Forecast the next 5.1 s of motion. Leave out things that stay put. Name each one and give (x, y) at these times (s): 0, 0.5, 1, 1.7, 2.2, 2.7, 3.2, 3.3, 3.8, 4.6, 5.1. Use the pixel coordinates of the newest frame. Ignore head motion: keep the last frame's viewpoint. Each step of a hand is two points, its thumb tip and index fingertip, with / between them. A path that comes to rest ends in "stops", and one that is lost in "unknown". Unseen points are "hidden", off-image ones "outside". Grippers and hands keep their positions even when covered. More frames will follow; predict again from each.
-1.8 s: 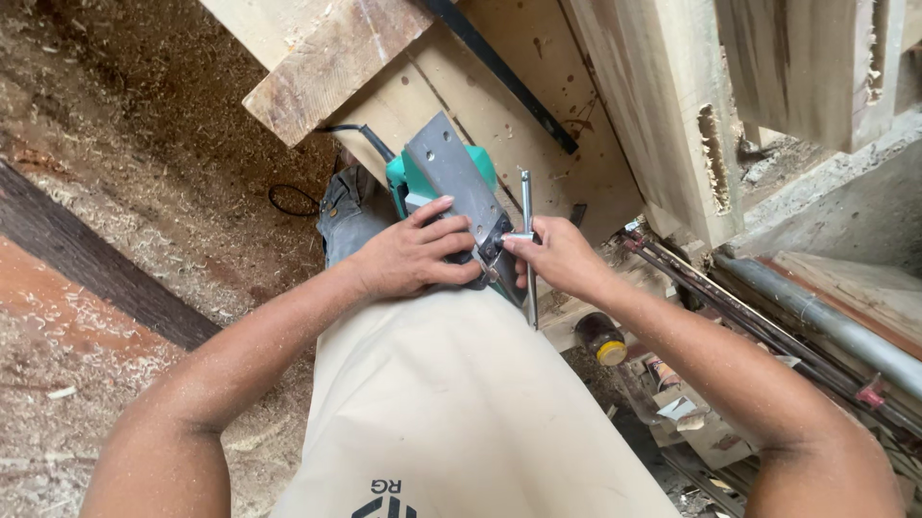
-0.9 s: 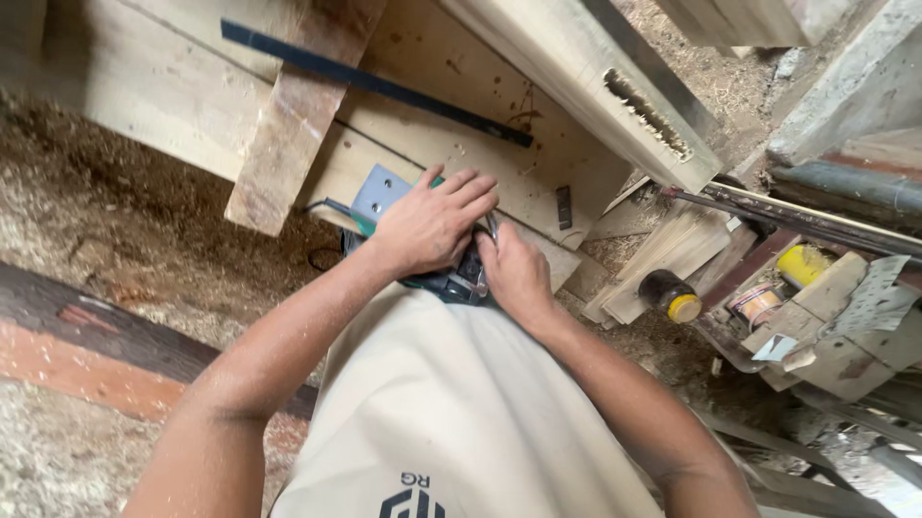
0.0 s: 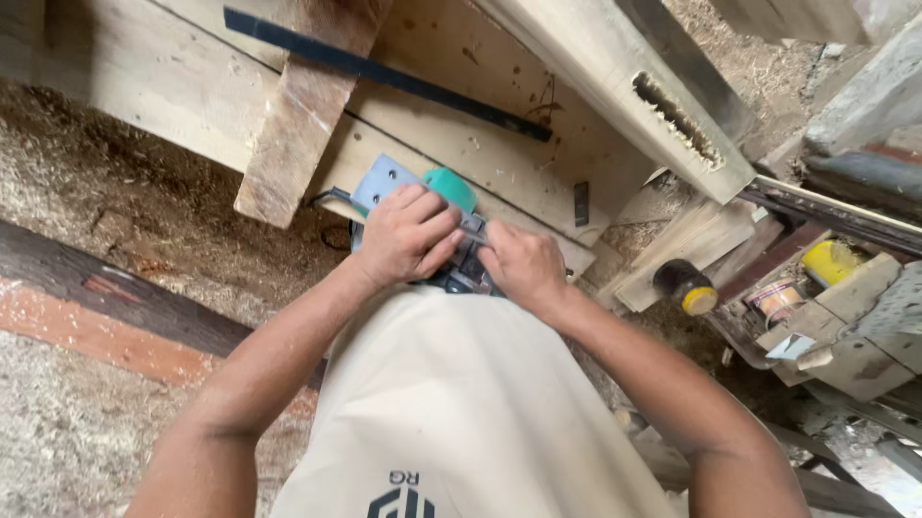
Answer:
green electric planer: (429, 227) (432, 211) (425, 209) (438, 228) stops
metal T-handle socket wrench: (487, 242) (485, 240) (483, 228) (512, 234) (511, 245) (500, 226) (517, 238) (518, 240) (507, 224) (512, 236) (502, 214)
left hand: (459, 234)/(455, 220) (460, 235)/(430, 234) (437, 266)/(420, 240) (446, 298)/(475, 286) (449, 302)/(477, 292) (448, 304)/(479, 294) (450, 305)/(481, 294) (449, 304)/(479, 293) (449, 303)/(477, 291) (454, 304)/(474, 288) (451, 300)/(468, 283)
right hand: (481, 249)/(495, 244) (475, 251)/(493, 245) (462, 249)/(481, 237) (490, 229)/(512, 237) (490, 235)/(503, 251) (519, 250)/(483, 247) (497, 242)/(513, 246) (494, 241)/(508, 248) (521, 243)/(490, 236) (490, 228)/(504, 240) (517, 224)/(489, 232)

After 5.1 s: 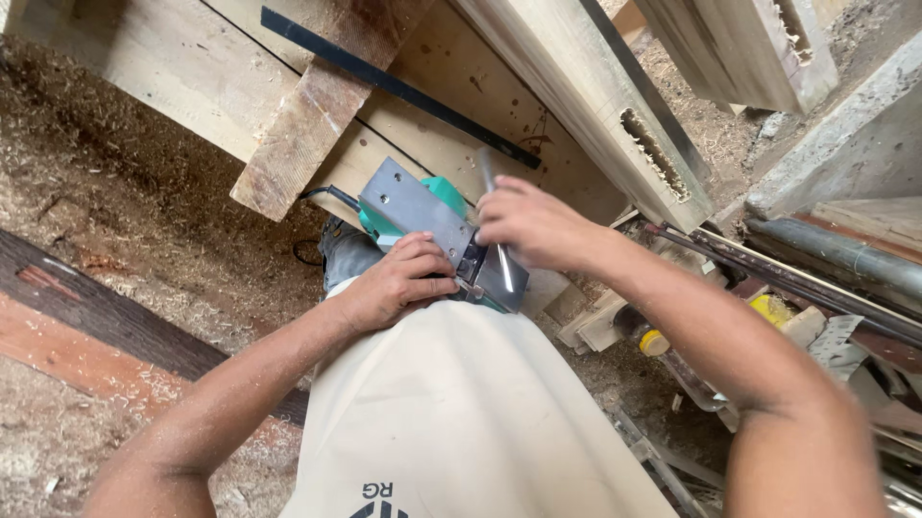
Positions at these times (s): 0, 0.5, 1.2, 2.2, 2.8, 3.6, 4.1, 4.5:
metal T-handle socket wrench: (497, 223) (543, 214) (514, 226) (495, 256) (540, 237) stops
left hand: (440, 303)/(458, 287) (436, 302)/(454, 286) (445, 303)/(462, 289) (445, 310)/(471, 301) (438, 301)/(450, 289) (429, 302)/(463, 294) stops
right hand: (508, 235)/(482, 240) (528, 218)/(530, 217) (500, 235)/(503, 230) (495, 265)/(497, 256) (531, 219)/(530, 220) (480, 259)/(487, 256) stops

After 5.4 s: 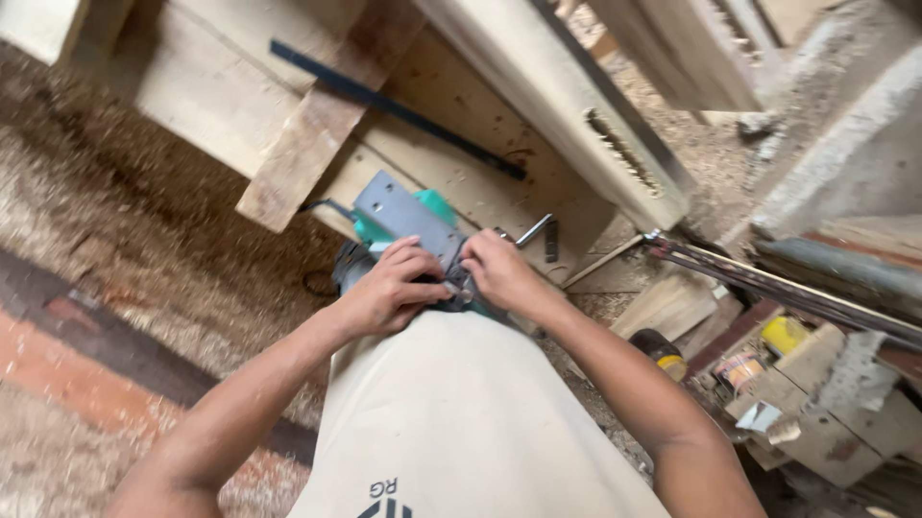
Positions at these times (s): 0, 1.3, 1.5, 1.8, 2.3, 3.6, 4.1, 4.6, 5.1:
green electric planer: (422, 237) (435, 248) (433, 248) (435, 249) (435, 250) (436, 250) (435, 247) (428, 253) (424, 247)

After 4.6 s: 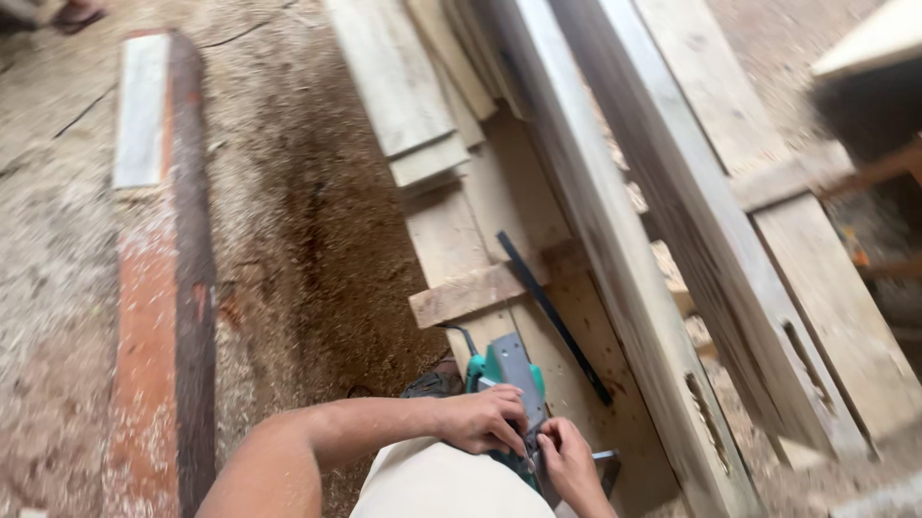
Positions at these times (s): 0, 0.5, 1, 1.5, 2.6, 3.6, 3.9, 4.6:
left hand: (500, 452)/(520, 459) (494, 451)/(521, 452) (494, 445)/(516, 444) (495, 447)/(519, 449) (495, 439)/(513, 446) (492, 447)/(520, 449) (499, 448)/(520, 449) (531, 456)/(549, 455)
right hand: (542, 436)/(547, 432) (540, 434)/(548, 436) (540, 423)/(547, 432) (538, 431)/(546, 427) (545, 432)/(549, 422) (539, 429)/(544, 429) (544, 436)/(540, 426) (551, 417)/(550, 407)

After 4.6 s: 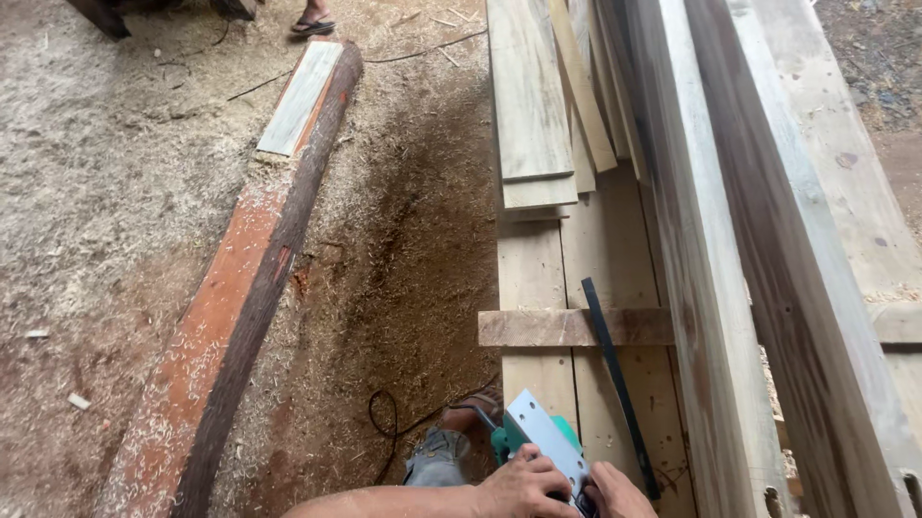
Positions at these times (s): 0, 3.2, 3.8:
left hand: (558, 514)/outside (577, 515)/(577, 501) outside/(582, 508)
right hand: (585, 486)/(587, 474) (605, 452)/(617, 451) outside

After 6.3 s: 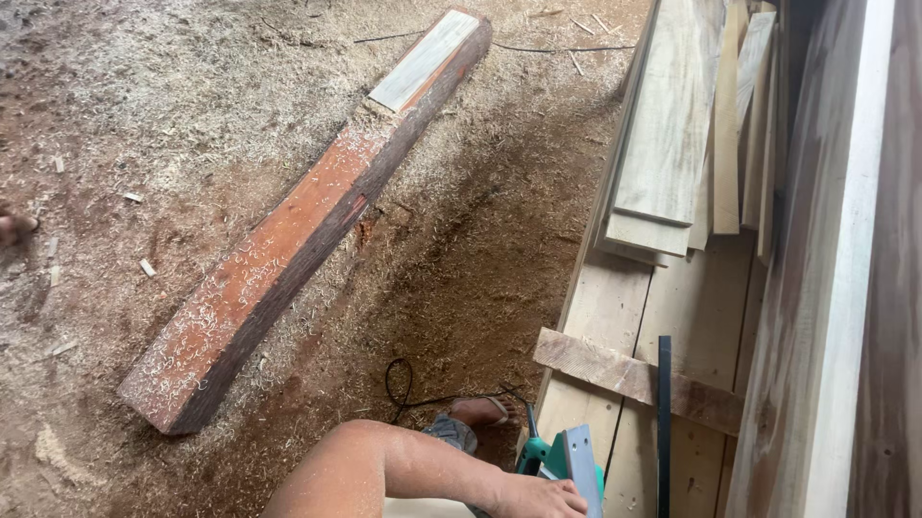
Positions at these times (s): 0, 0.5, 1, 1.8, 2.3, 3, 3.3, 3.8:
green electric planer: hidden hidden (571, 474) (573, 475) (570, 479) (574, 495) stops

